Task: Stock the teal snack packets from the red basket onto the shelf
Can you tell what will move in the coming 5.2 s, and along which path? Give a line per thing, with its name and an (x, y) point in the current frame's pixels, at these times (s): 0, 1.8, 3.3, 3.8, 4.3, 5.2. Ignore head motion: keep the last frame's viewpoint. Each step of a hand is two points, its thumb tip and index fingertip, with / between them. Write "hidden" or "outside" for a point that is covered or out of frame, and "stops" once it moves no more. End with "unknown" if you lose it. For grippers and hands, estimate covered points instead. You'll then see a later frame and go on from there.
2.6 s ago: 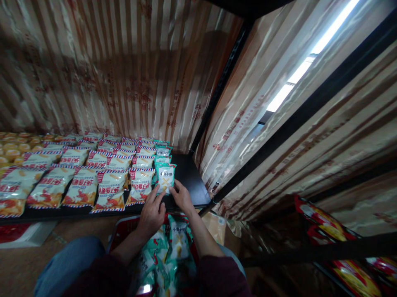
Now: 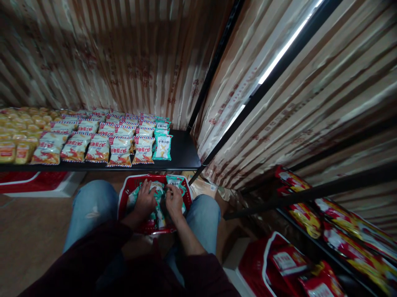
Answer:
teal snack packet: (156, 194) (152, 201) (156, 198) (165, 186) (166, 185) (161, 183)
left hand: (152, 197)/(156, 188) (144, 192)/(146, 190) (154, 183)/(153, 190) (163, 188)/(162, 188) (164, 192)/(159, 188) (158, 190)/(154, 187)
right hand: (170, 192)/(166, 186) (155, 196)/(155, 192) (167, 193)/(161, 193) (168, 192)/(165, 187) (171, 191)/(168, 187) (168, 193)/(167, 187)

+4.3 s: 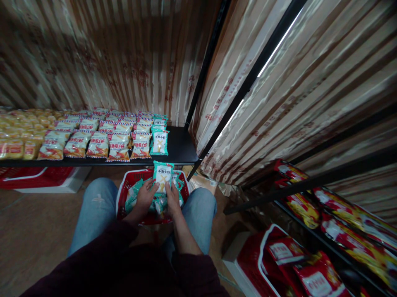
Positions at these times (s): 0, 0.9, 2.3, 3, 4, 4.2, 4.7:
teal snack packet: (163, 177) (158, 176) (149, 183) (151, 183) (155, 183) (158, 181) (165, 179)
right hand: (167, 183)/(165, 180) (164, 184)/(164, 180) (159, 191)/(157, 182) (160, 191)/(159, 181) (158, 190)/(161, 180) (157, 191)/(163, 179) (162, 189)/(169, 179)

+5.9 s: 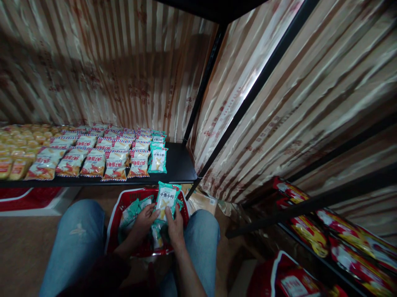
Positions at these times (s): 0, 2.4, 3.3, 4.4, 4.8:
teal snack packet: (166, 200) (172, 194) (180, 177) (180, 168) (181, 165)
left hand: (162, 211)/(157, 205) (166, 203)/(162, 199) (173, 184)/(171, 180) (173, 180)/(173, 173) (173, 176)/(174, 171)
right hand: (168, 207)/(169, 200) (175, 202)/(178, 194) (183, 182)/(185, 176) (183, 173)/(185, 169) (185, 170)/(186, 166)

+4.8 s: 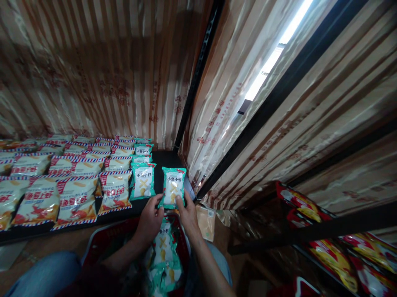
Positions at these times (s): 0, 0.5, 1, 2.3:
teal snack packet: (173, 187) (173, 181) (172, 182) (172, 156)
left hand: (162, 207)/(163, 196) (165, 201)/(165, 189) (163, 204)/(165, 191) (170, 173)/(168, 166)
right hand: (178, 196)/(179, 186) (178, 190)/(179, 182) (178, 191)/(178, 184) (177, 164)/(178, 161)

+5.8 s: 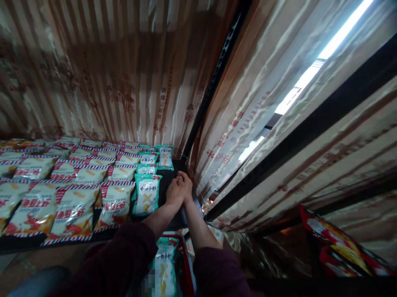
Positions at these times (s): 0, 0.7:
teal snack packet: (164, 268) (160, 280)
left hand: (179, 180)/(181, 182) (135, 294)/(141, 281)

